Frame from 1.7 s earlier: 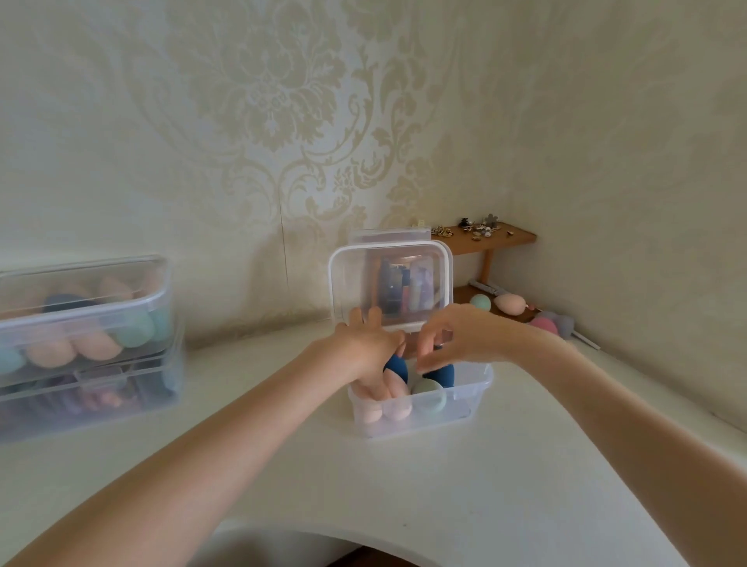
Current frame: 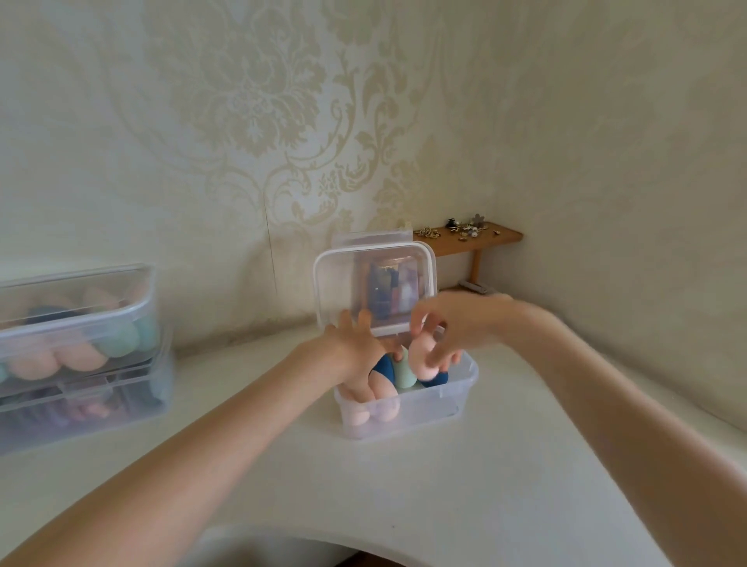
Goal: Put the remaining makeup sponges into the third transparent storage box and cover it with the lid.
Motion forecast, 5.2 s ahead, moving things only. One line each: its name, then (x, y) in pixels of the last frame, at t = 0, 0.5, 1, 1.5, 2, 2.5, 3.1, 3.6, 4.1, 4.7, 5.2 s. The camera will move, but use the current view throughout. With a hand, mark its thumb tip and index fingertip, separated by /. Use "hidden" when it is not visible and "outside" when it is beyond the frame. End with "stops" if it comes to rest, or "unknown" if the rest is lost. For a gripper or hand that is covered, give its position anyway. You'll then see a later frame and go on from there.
peach makeup sponge: (424, 355) (415, 391) stops
mint green makeup sponge: (466, 302) (466, 302) (466, 293) (436, 366) (446, 386) stops
bright pink makeup sponge: (530, 322) (530, 322) (530, 322) (530, 322) (516, 306) (505, 292) (370, 383) (364, 387) (363, 417) (368, 408) (368, 408)
peach makeup sponge: (497, 302) (497, 302) (497, 302) (497, 302) (497, 302) (497, 302) (497, 302) (497, 302) (497, 302) (494, 280) (491, 263)
left hand: (374, 389)/(396, 351) (410, 384)/(394, 345) (398, 390)/(390, 345) (400, 380)/(393, 345) (390, 363)/(387, 339) (400, 351)/(382, 329) (358, 365)/(383, 339) (355, 380)/(340, 383) (353, 375)/(343, 364) (375, 373)/(365, 357) (383, 368)/(363, 365)
right hand: (430, 363)/(412, 343) (420, 359)/(421, 352) (462, 291)/(466, 287) (426, 373)/(421, 358) (449, 308)/(459, 322) (490, 300)/(501, 292) (363, 363)/(353, 373) (362, 378)/(357, 392) (341, 384)/(351, 385) (485, 301)/(480, 305) (484, 259)/(500, 253)

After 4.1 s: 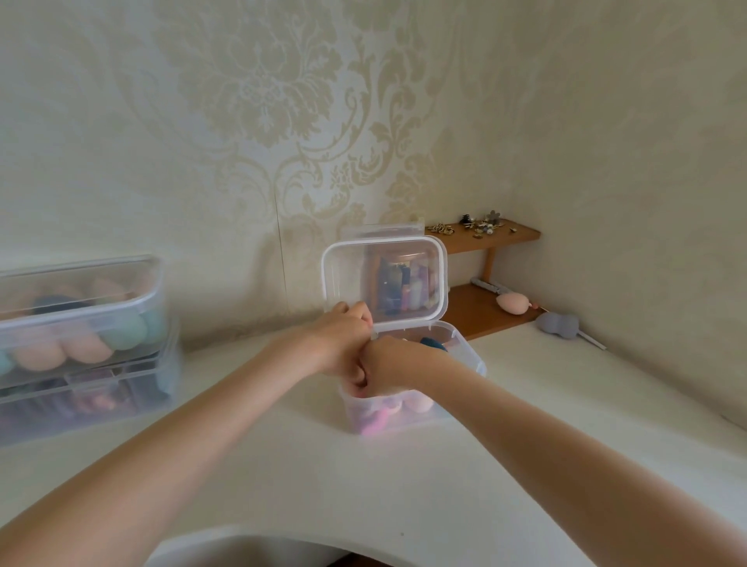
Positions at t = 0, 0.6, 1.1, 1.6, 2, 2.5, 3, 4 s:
peach makeup sponge: (512, 303) (510, 279) (508, 262) (408, 387) (409, 406) (402, 398) stops
left hand: (362, 374)/(353, 363) (385, 373)/(375, 356) (393, 368)/(373, 364) (386, 384)/(375, 382) (394, 375)/(377, 384) (419, 346)/(414, 340) (413, 360)/(421, 369) (387, 377)/(401, 379)
right hand: (350, 383)/(360, 384) (499, 301)/(493, 305) (501, 258)/(518, 252) (409, 379)/(390, 380) (397, 390)/(412, 392) (508, 286)/(504, 298) (544, 318)/(543, 307) (393, 369)/(415, 380)

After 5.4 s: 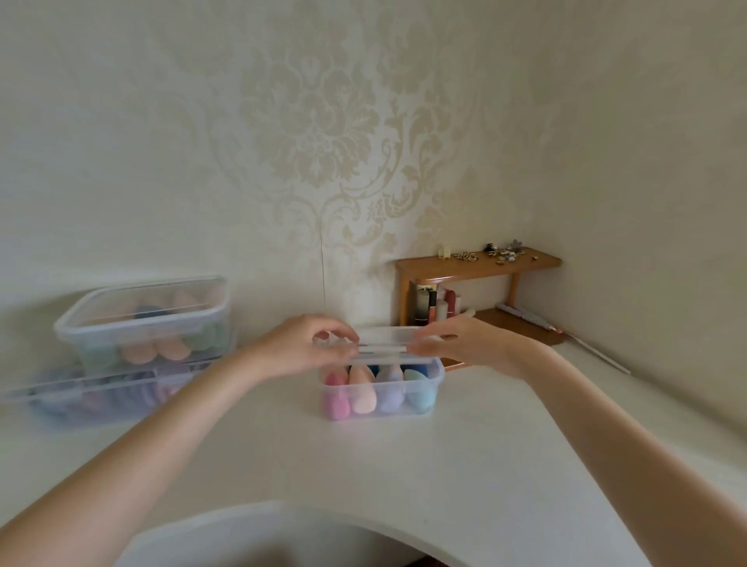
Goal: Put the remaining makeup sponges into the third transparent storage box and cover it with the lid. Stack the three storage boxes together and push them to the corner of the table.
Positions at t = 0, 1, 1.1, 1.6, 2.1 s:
clear storage box with hinged lid: (381, 381) (159, 252) (130, 273) (103, 277) outside
clear box of peach and mint sponges: (152, 326) (152, 326) (152, 326) (143, 341) outside
wide clear box of dark items: (126, 394) (126, 394) (126, 394) (132, 400) (27, 424)
left hand: (362, 349)/(361, 345) (109, 270)/(103, 230) (73, 295)/(42, 253) (74, 403)/(88, 350) outside
right hand: (404, 344)/(404, 334) (203, 266)/(211, 227) (179, 282)/(189, 240) (189, 292)/(184, 316) (20, 326)/(42, 337)

